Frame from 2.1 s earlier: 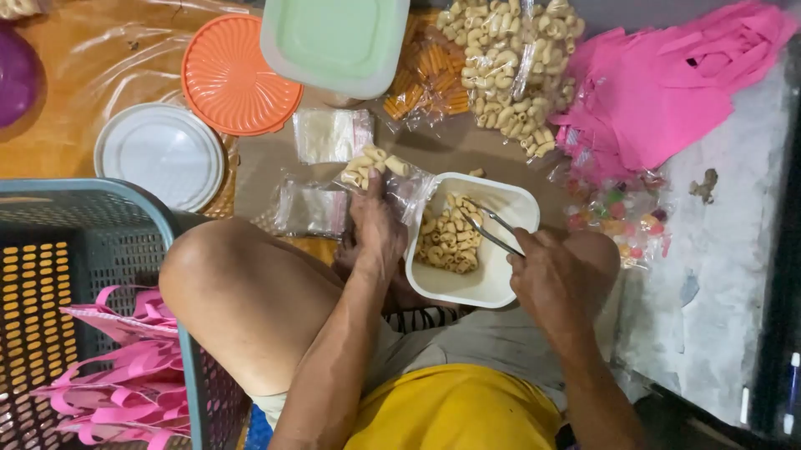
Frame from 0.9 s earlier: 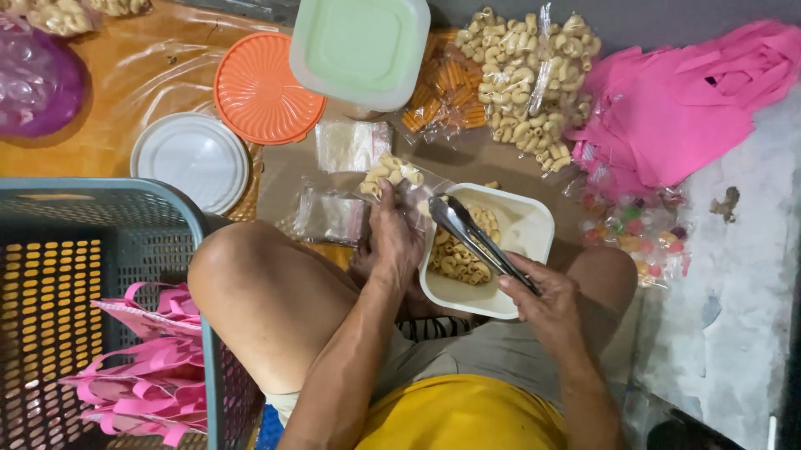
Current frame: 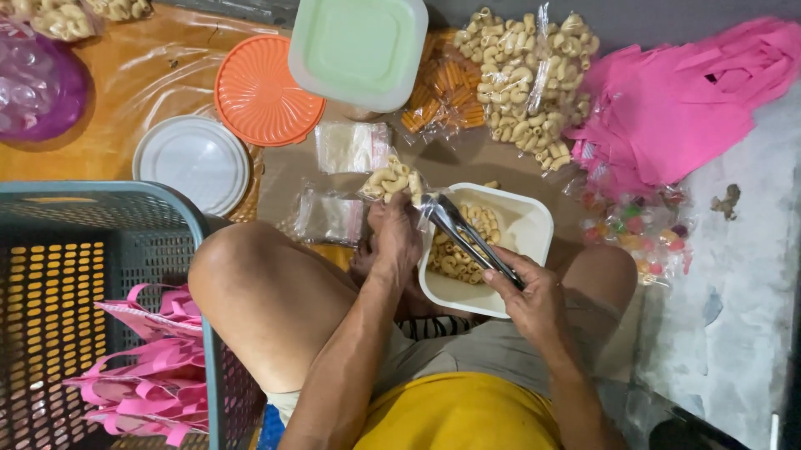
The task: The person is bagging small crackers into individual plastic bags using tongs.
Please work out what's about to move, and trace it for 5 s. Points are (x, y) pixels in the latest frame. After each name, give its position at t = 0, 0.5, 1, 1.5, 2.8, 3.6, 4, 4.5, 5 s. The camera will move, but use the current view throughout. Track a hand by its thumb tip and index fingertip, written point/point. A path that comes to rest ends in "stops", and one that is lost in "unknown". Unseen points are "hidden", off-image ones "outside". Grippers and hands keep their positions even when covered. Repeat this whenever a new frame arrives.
metal tongs: (473, 240) (476, 238) (483, 240) (476, 235) (476, 231) (468, 239) (481, 243) (485, 228) (499, 229)
small clear plastic bag of crackers: (399, 185) (402, 186) (408, 185) (404, 184) (410, 175) (410, 178) (412, 177) (425, 180) (428, 183)
left hand: (412, 185)/(403, 188) (408, 178)/(398, 175) (409, 181)/(403, 176) (407, 181)/(406, 178) (397, 174)/(410, 175) (392, 176)/(399, 173) (394, 179)/(401, 175) (415, 179)/(420, 176) (412, 177)/(420, 175)
right hand: (485, 272)/(490, 249) (490, 273)/(501, 247) (499, 271)/(504, 236) (490, 267)/(491, 236) (487, 261)/(492, 231) (491, 258)/(487, 245) (516, 267)/(502, 248) (532, 258)/(509, 236) (540, 259)/(530, 229)

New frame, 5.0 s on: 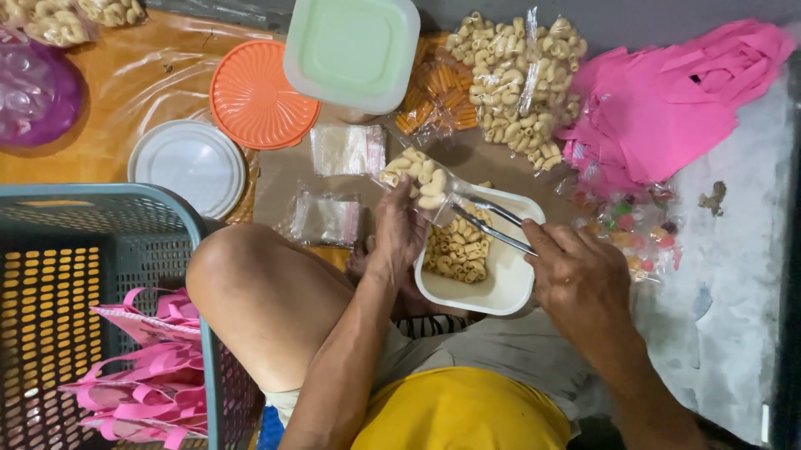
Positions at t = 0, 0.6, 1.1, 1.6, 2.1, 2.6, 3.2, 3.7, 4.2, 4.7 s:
metal tongs: (492, 224) (481, 220) (484, 209) (489, 223) (481, 220) (512, 226) (472, 224) (510, 228) (471, 237) (479, 242)
small clear plastic bag of crackers: (422, 181) (414, 173) (409, 178) (402, 179) (402, 180) (399, 179) (399, 176) (398, 179) (399, 185) (401, 179)
left hand: (407, 175)/(414, 174) (417, 177)/(407, 168) (421, 183)/(404, 172) (411, 179)/(394, 172) (413, 180)/(396, 173) (408, 179)/(390, 171) (409, 180)/(388, 171) (407, 181)/(389, 174) (408, 186)/(403, 185) (407, 178)/(395, 176)
right hand: (533, 253)/(523, 223) (508, 247)/(502, 222) (507, 237)/(504, 211) (506, 252)/(509, 246) (505, 238)/(502, 235) (539, 258)/(545, 238) (483, 240)/(493, 246) (529, 254)/(528, 236) (493, 280)/(504, 243) (499, 277)/(500, 247)

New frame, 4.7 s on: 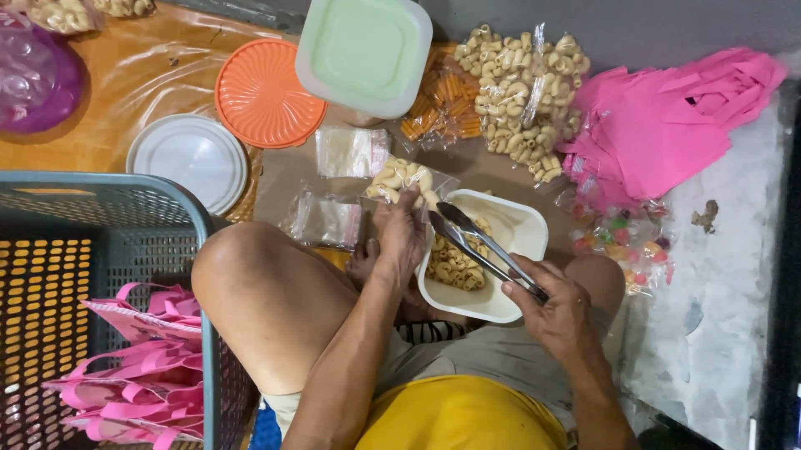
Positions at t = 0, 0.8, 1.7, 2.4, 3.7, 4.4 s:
metal tongs: (488, 250) (492, 244) (490, 234) (522, 241) (477, 274) (477, 274)
small clear plastic bag of crackers: (409, 185) (419, 184) (428, 191) (425, 189) (493, 223) (491, 211)
left hand: (416, 184)/(403, 182) (430, 181)/(413, 173) (445, 188)/(433, 186) (427, 189)/(419, 178) (487, 243)/(470, 200) (497, 225)/(488, 216)
right hand: (505, 286)/(508, 256) (519, 276)/(514, 250) (534, 260)/(521, 240) (553, 288)/(561, 239) (531, 234)/(530, 244) (522, 237)/(543, 223)

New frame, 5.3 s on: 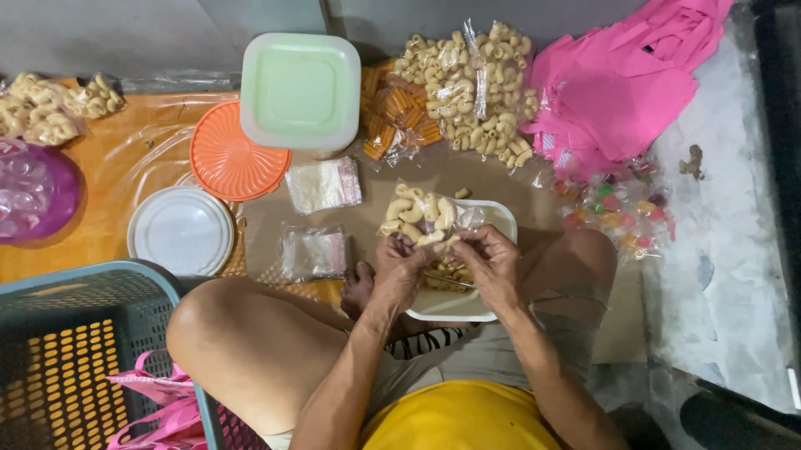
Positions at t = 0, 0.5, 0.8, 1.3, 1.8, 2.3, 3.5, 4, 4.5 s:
left hand: (456, 227)/(424, 226) (439, 233)/(420, 232) (440, 233)/(420, 231) (438, 223)/(430, 226) (434, 221)/(422, 212) (440, 231)/(422, 209) (430, 222)/(416, 208) (436, 232)/(419, 210) (432, 223)/(415, 206)
right hand: (456, 239)/(458, 230) (451, 246)/(450, 235) (454, 242)/(451, 229) (439, 246)/(445, 230) (439, 238)/(452, 228) (445, 230)/(458, 218) (455, 230)/(456, 221) (453, 230)/(455, 218) (446, 224)/(441, 225)

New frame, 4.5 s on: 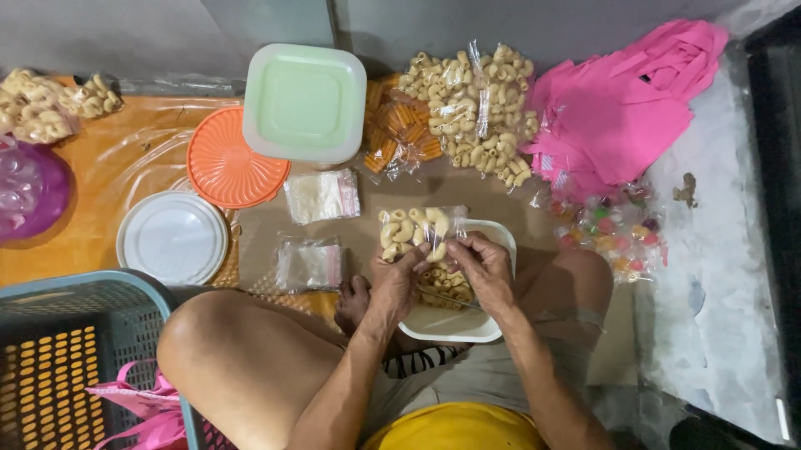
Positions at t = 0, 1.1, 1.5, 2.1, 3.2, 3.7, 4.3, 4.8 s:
small clear plastic bag of crackers: (422, 233) (417, 233) (402, 237) (385, 236) stops
left hand: (435, 243)/(417, 225) (434, 239)/(408, 220) (419, 234)/(407, 229) (409, 227)/(390, 220) (403, 224)/(387, 219) (412, 231)/(395, 223) (417, 235)/(402, 225) (405, 225)/(390, 217)
right hand: (448, 244)/(443, 244) (442, 234)/(440, 224) (426, 238)/(424, 236) (437, 236)/(434, 237) (457, 233)/(464, 223) (422, 234)/(429, 227) (421, 229)/(419, 227) (426, 230)/(415, 214)

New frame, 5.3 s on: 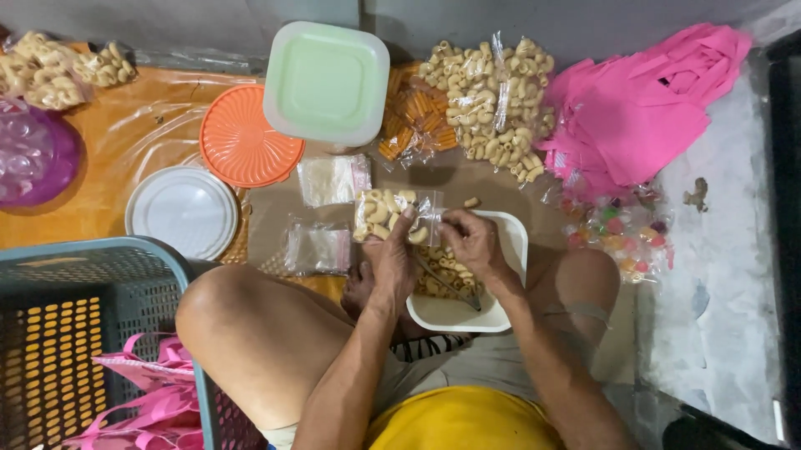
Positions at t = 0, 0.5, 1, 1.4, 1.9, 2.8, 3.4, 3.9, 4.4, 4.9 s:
small clear plastic bag of crackers: (397, 217) (394, 218) (398, 216) (408, 222) (406, 219) (420, 220) (412, 219) (460, 247) (465, 270) (466, 269)
left hand: (415, 205)/(400, 204) (413, 206)/(397, 204) (419, 208)/(401, 205) (432, 211)/(417, 209) (430, 208)/(417, 206) (444, 215)/(423, 205) (444, 201)/(430, 206) (375, 232)/(445, 202) (466, 244)/(454, 220) (466, 249)/(452, 225)
right hand: (437, 223)/(435, 221) (423, 247)/(433, 232) (465, 244)/(463, 237) (445, 226)/(454, 220) (433, 223)/(441, 219) (465, 223)/(461, 212) (440, 237)/(440, 236) (498, 223)/(512, 211) (488, 245)/(502, 229) (489, 247)/(502, 234)

